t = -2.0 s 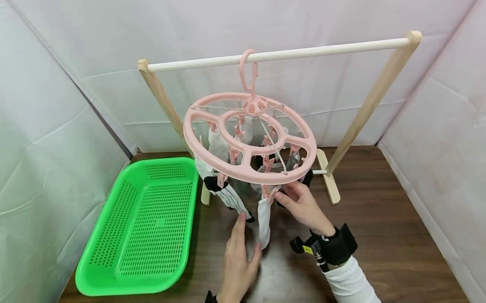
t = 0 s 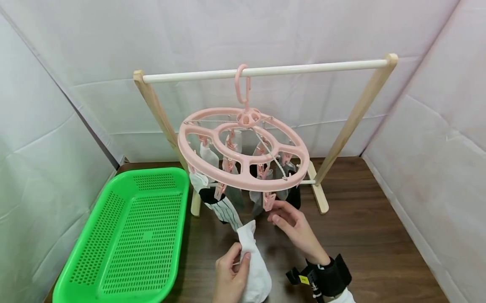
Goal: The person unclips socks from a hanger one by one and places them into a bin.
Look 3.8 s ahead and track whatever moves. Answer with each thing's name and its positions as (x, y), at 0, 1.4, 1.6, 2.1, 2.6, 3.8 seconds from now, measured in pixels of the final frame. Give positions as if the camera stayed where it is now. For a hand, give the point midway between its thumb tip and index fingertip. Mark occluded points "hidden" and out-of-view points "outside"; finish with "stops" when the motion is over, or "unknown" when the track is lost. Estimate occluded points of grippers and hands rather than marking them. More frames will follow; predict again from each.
white sock: (254, 263) (191, 253) (173, 254) (146, 258) (144, 255) (157, 242)
left hand: (253, 248) (187, 237) (170, 238) (137, 242) (131, 239) (141, 245)
right hand: (271, 208) (283, 241) (287, 238) (292, 237) (292, 237) (305, 214)

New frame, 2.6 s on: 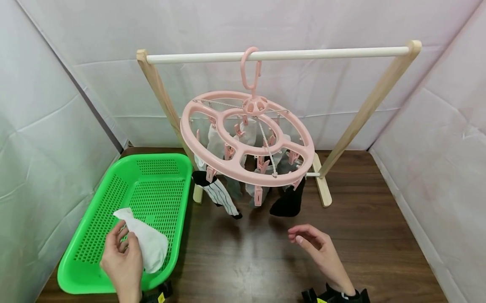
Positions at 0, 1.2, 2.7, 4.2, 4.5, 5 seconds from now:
white sock: (146, 240) (153, 231) stops
black sock: (289, 202) (289, 202) (289, 202) (289, 202) (289, 202) (265, 227)
left hand: (133, 223) (143, 230) (179, 233) (215, 233) (235, 226) (263, 213)
right hand: (294, 230) (308, 208) (286, 182) (282, 199) (276, 200) (271, 202)

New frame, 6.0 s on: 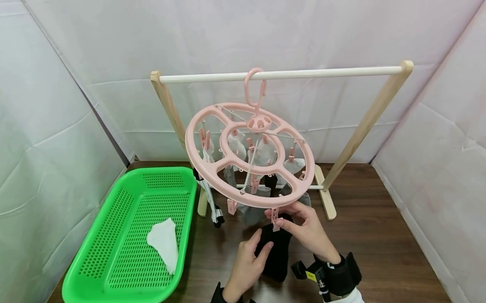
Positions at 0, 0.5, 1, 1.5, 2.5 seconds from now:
black sock: (276, 248) (271, 250) (266, 253) (252, 254) (183, 239)
left hand: (273, 237) (271, 241) (266, 244) (255, 246) (185, 233)
right hand: (275, 211) (275, 211) (278, 210) (282, 209) (286, 209)

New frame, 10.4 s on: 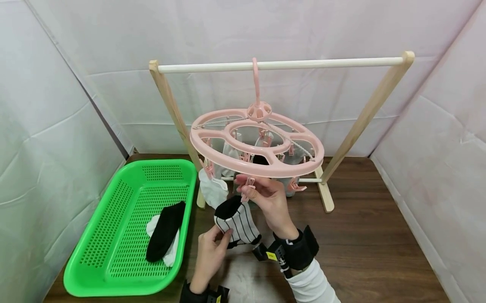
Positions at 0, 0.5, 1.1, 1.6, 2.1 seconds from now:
black-and-white striped sock: (238, 222) (223, 218) (213, 218) (194, 215) (166, 214)
left hand: (236, 226) (223, 226) (213, 226) (198, 224) (173, 222)
right hand: (245, 184) (252, 183) (271, 179) (285, 175) (289, 173)

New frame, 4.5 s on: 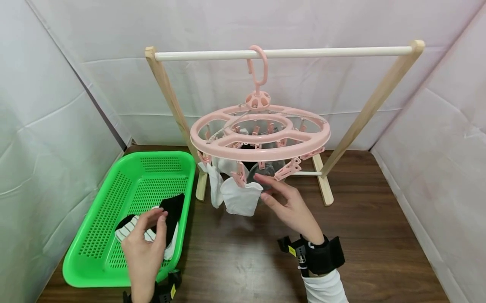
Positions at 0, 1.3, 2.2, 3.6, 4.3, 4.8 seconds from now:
white sock: (241, 197) (241, 197) (240, 211) (235, 222) (215, 220) (199, 221)
left hand: (167, 210) (197, 219) (231, 209) (232, 223) (215, 224) (200, 219)
right hand: (261, 184) (237, 173) (244, 173) (265, 175) (280, 169) (287, 167)

